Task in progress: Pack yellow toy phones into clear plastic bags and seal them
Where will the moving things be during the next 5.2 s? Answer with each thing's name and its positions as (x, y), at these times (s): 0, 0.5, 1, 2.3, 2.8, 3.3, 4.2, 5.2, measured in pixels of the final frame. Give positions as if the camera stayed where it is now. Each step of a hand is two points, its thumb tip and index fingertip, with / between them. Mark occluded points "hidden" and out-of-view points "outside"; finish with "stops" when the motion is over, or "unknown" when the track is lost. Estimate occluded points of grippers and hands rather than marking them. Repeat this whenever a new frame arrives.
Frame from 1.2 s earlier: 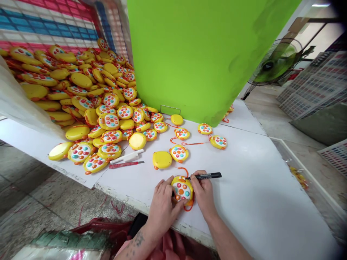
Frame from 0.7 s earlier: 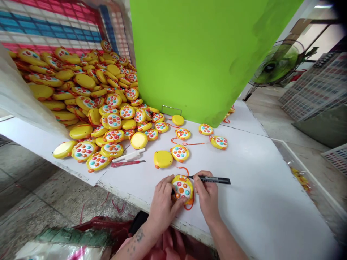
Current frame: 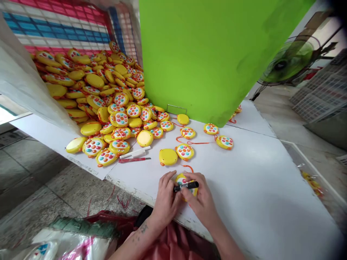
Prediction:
black marker pen: (186, 186) (184, 183) (143, 164) (147, 178) stops
yellow duck toy phone: (185, 186) (182, 196) (220, 173) (231, 164) stops
yellow duck toy phone: (168, 157) (168, 157) (168, 157) (186, 166) (182, 166) (186, 171) (188, 171) (228, 146)
yellow duck toy phone: (184, 152) (184, 152) (184, 152) (184, 152) (184, 152) (184, 152) (184, 152) (177, 168)
left hand: (179, 190)/(181, 185) (173, 186)/(175, 184) (138, 171)/(134, 170) (180, 163)/(181, 157) (182, 172)/(178, 154) (186, 179)/(182, 158) (189, 184)/(184, 160) (177, 166)/(174, 155)
right hand: (184, 189)/(185, 176) (182, 185)/(183, 179) (192, 171)/(190, 163) (192, 170)/(191, 155) (192, 167)/(188, 158) (187, 171)/(184, 161) (193, 166)/(188, 160) (176, 177)/(180, 155)

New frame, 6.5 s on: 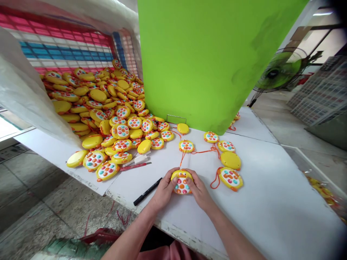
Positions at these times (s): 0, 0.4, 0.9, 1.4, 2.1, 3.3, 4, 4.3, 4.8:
yellow duck toy phone: (182, 182) (185, 184) (208, 169) (220, 179) stops
yellow duck toy phone: (227, 147) (227, 147) (227, 147) (223, 144) (179, 170) (184, 184) (185, 185) (185, 184) (188, 182)
left hand: (178, 178)/(180, 170) (180, 178)/(182, 172) (182, 180)/(183, 178) (182, 181)/(184, 180) (188, 191)/(180, 166) (181, 181)/(180, 169) (190, 198)/(181, 169) (189, 193)/(180, 168) (182, 182)/(181, 169)
right hand: (188, 178)/(183, 171) (191, 176)/(186, 171) (210, 160)/(214, 154) (220, 148)/(226, 140) (183, 182)/(185, 166) (188, 182)/(186, 171) (190, 180)/(186, 173) (191, 178)/(186, 175) (197, 173)/(190, 172)

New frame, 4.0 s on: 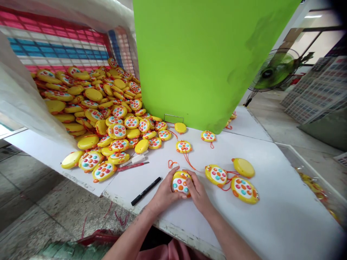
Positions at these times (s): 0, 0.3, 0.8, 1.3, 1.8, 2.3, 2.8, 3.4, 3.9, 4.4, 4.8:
yellow duck toy phone: (182, 183) (182, 183) (184, 180) (236, 146) stops
yellow duck toy phone: (208, 136) (208, 136) (208, 136) (208, 136) (200, 141) (173, 173) (182, 184) (182, 184) (183, 184) (214, 167) (212, 151)
left hand: (188, 196)/(178, 168) (186, 191)/(178, 167) (179, 181)/(178, 168) (180, 181)/(182, 175) (180, 181)/(182, 176) (171, 173)/(171, 165) (180, 181)/(180, 170) (188, 195)/(180, 168) (179, 180)/(179, 168) (180, 180)/(179, 168) (181, 181)/(183, 174)
right hand: (188, 178)/(183, 172) (189, 177)/(183, 174) (194, 171)/(188, 171) (191, 150)/(190, 144) (197, 143)/(200, 138) (179, 187)/(178, 173) (189, 178)/(184, 171) (189, 179)/(184, 170) (184, 184)/(186, 167) (212, 172)/(221, 159) (194, 173)/(197, 163)

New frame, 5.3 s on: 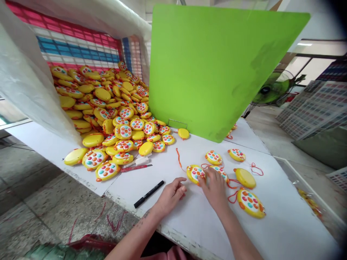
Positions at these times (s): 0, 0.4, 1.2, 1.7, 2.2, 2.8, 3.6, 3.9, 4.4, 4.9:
yellow duck toy phone: (196, 174) (195, 176) (185, 186) (187, 187) (184, 185) (185, 186) (185, 188) (186, 186) (213, 170) (182, 160)
left hand: (185, 187)/(187, 181) (183, 183)/(182, 175) (189, 191)/(180, 170) (192, 196)/(181, 171) (183, 183)/(180, 171) (191, 195)/(180, 170) (192, 198)/(181, 171) (185, 186)/(182, 171) (185, 185)/(183, 173) (188, 191)/(191, 185)
right hand: (199, 177)/(204, 172) (193, 181)/(197, 171) (195, 181)/(189, 175) (196, 181)/(189, 176) (190, 186)/(189, 172) (195, 183)/(189, 173) (194, 183)/(188, 176) (190, 185)/(188, 175) (221, 172)/(211, 168) (197, 179)/(191, 174)

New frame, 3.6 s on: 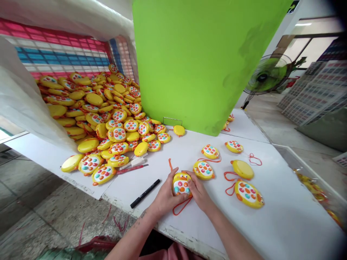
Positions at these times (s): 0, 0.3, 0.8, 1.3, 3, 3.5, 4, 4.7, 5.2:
yellow duck toy phone: (182, 185) (182, 183) (209, 165) (178, 158) stops
yellow duck toy phone: (179, 130) (179, 130) (179, 130) (179, 130) (175, 128) (176, 133) (182, 132) (185, 176) (182, 182)
left hand: (187, 195)/(176, 168) (179, 184)/(177, 169) (179, 182)/(178, 170) (183, 187)/(186, 182) unknown
right hand: (188, 179)/(183, 173) (185, 182)/(183, 172) (214, 166)/(205, 163) (191, 175)/(186, 171) (168, 132)/(170, 127) (179, 137)/(178, 131) (183, 131)/(184, 130) (184, 183)/(184, 172) (186, 181)/(182, 180)

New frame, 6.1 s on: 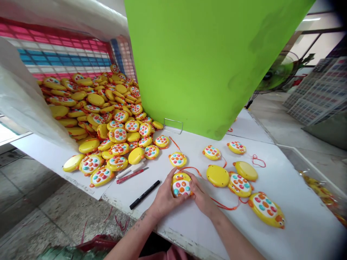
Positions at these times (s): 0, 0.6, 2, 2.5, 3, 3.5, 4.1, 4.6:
yellow duck toy phone: (182, 185) (182, 186) (178, 199) (182, 199) (186, 207) stops
white marker pen: (130, 169) (130, 169) (130, 169) (130, 169) (130, 169) (130, 169) (135, 167) (150, 172)
left hand: (187, 195)/(176, 168) (178, 184)/(174, 168) (172, 178)/(178, 182) (164, 175)/(166, 173) (132, 177)/(131, 172) (132, 170)/(129, 170) (128, 171)/(126, 173) (143, 182)/(142, 176)

